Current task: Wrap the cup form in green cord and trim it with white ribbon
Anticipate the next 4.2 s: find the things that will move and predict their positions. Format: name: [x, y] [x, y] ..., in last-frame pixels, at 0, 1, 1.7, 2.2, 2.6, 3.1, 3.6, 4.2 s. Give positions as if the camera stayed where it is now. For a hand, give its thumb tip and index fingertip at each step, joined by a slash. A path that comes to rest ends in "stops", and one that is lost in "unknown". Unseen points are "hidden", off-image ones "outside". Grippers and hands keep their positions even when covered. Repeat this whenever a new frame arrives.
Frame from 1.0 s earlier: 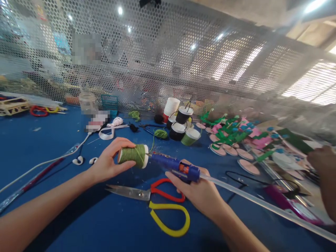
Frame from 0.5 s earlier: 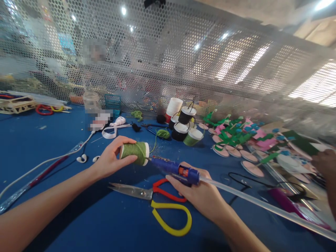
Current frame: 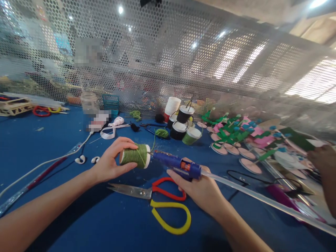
cup wrapped in green cord: [135, 156] [137, 157] [139, 161] [137, 158] [137, 159] [134, 156] [121, 136] [142, 161]
blue hot glue gun: [180, 166] [180, 165] [179, 162] [180, 163] [181, 163] [180, 151] [173, 152] hidden
left hand: [135, 162]/[138, 149] [135, 165]/[139, 153] [136, 170]/[141, 158] [135, 166]/[139, 154] [135, 167]/[139, 154] [133, 162]/[136, 151] [123, 140]/[117, 129] [139, 172]/[146, 159]
right hand: [170, 170]/[173, 174] [172, 168]/[173, 173] [172, 167]/[172, 170] [172, 168]/[173, 173] [171, 168]/[175, 172] [172, 160]/[178, 163] [176, 154]/[185, 161] [154, 148]/[154, 151]

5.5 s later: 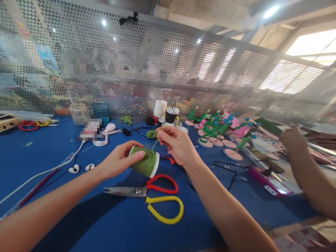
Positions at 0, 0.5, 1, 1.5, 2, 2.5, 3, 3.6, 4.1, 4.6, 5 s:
cup wrapped in green cord: [144, 162] [155, 158] [142, 163] [140, 166] [141, 165] [142, 163] [143, 160] [141, 158] [142, 160] [139, 161] [140, 163]
left hand: [147, 152]/[145, 151] [157, 151]/[154, 148] [143, 158]/[142, 150] [140, 166]/[140, 153] [141, 172]/[142, 155] [140, 175]/[141, 157] [139, 171]/[142, 154] [142, 165]/[138, 150] [142, 171]/[140, 150] [142, 162]/[140, 154] [144, 167]/[142, 154]
right hand: [157, 132]/[157, 131] [164, 126]/[165, 129] [154, 132]/[156, 135] [152, 135]/[153, 140] [147, 139]/[150, 145] [148, 139]/[153, 146] [147, 140]/[152, 145] [148, 141]/[152, 146] [146, 142]/[154, 146] [143, 146]/[148, 149] [145, 146]/[151, 150]

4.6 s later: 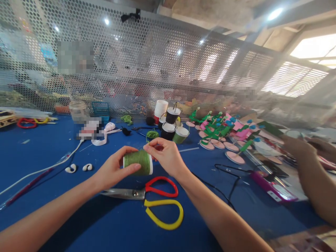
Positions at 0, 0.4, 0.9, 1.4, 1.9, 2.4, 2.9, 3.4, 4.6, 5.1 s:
cup wrapped in green cord: [138, 162] [139, 164] [140, 167] [144, 174] [139, 167] [134, 158] [131, 158] [130, 156] [133, 159] [134, 160]
blue hot glue gun: [164, 155] [164, 155] [164, 155] [164, 155] [164, 155] [170, 157] [170, 147] [173, 154] [172, 161] [173, 161]
left hand: [141, 163]/[139, 154] [142, 169]/[141, 155] [141, 171]/[142, 156] [144, 183]/[146, 161] [140, 170]/[145, 155] [136, 164]/[138, 149] [131, 164]/[135, 150] [129, 162]/[133, 149] [130, 167]/[138, 157] [132, 167]/[140, 160]
right hand: [142, 147]/[147, 150] [144, 146]/[150, 151] [145, 148]/[150, 152] [143, 150]/[146, 152] [167, 134]/[161, 134] [176, 163]/[176, 164] [165, 155]/[168, 154] [166, 163]/[167, 164] [169, 165]/[167, 169] [171, 164]/[169, 169]

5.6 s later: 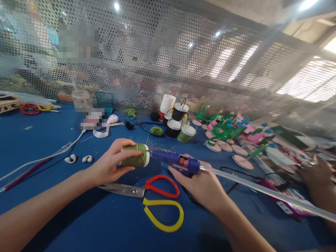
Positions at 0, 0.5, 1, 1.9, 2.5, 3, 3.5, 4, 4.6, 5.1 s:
blue hot glue gun: [178, 161] [176, 165] [177, 165] [176, 159] [177, 163] [177, 164] [176, 160] [176, 159] [175, 165] [182, 147]
left hand: [131, 162]/[140, 154] [131, 159]/[138, 148] [131, 160]/[138, 147] [131, 168]/[144, 162] [131, 161]/[137, 149] [131, 161]/[137, 147] [132, 165]/[142, 158] [131, 166]/[141, 158] [131, 159]/[136, 147] [131, 162]/[138, 151]
right hand: [174, 165]/[171, 169] [172, 168]/[170, 174] [172, 168]/[171, 175] [173, 163]/[169, 167] [173, 166]/[171, 172] [171, 169]/[171, 175] [171, 163]/[169, 167] [171, 164]/[169, 167] [169, 168]/[170, 176] [174, 157]/[179, 160]

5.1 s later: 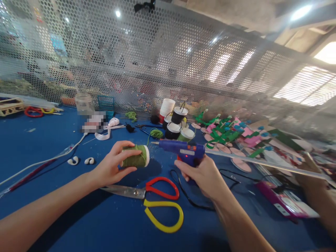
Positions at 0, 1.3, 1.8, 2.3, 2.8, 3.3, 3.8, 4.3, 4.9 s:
cup wrapped in green cord: [135, 156] [146, 171] [145, 173] [146, 174] [146, 173] [146, 173] [144, 166] [140, 165] [144, 180]
blue hot glue gun: [182, 150] hidden [171, 157] stops
left hand: [133, 164]/[140, 153] [141, 181]/[153, 171] [145, 182]/[148, 162] [144, 187]/[150, 164] [144, 187]/[149, 164] [143, 185]/[151, 166] [142, 180]/[148, 158] [143, 170]/[144, 154] [146, 185]/[144, 164]
right hand: [174, 159]/[179, 162] [149, 148]/[147, 149] [160, 135]/[163, 143] [154, 141]/[159, 148] [151, 147]/[157, 155] [145, 150]/[154, 156] [157, 156]/[158, 165] [163, 153]/[157, 159] [165, 137]/[146, 150]

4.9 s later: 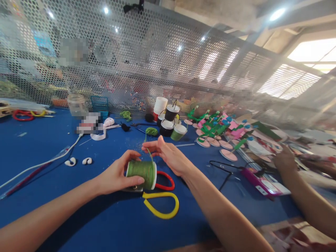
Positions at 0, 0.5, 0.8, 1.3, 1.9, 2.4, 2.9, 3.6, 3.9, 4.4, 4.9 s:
cup wrapped in green cord: [142, 174] [140, 169] [141, 167] [134, 158] [128, 151] [130, 152] [131, 154] stops
blue hot glue gun: [165, 152] [165, 152] [167, 151] [172, 142] [170, 159] [168, 161] [169, 160] stops
left hand: [144, 179]/[140, 160] [143, 176]/[137, 158] [143, 175]/[144, 155] [136, 164]/[136, 148] [133, 154]/[128, 142] [134, 157]/[130, 143] [135, 159]/[132, 144] [134, 161]/[133, 146] [132, 166]/[137, 149] stops
right hand: [158, 134]/[142, 147] [159, 133]/[155, 136] [174, 159]/[172, 159] [167, 149]/[169, 153] [165, 165]/[166, 169] [163, 165]/[168, 170] [164, 164]/[167, 169] [165, 164]/[166, 169] stops

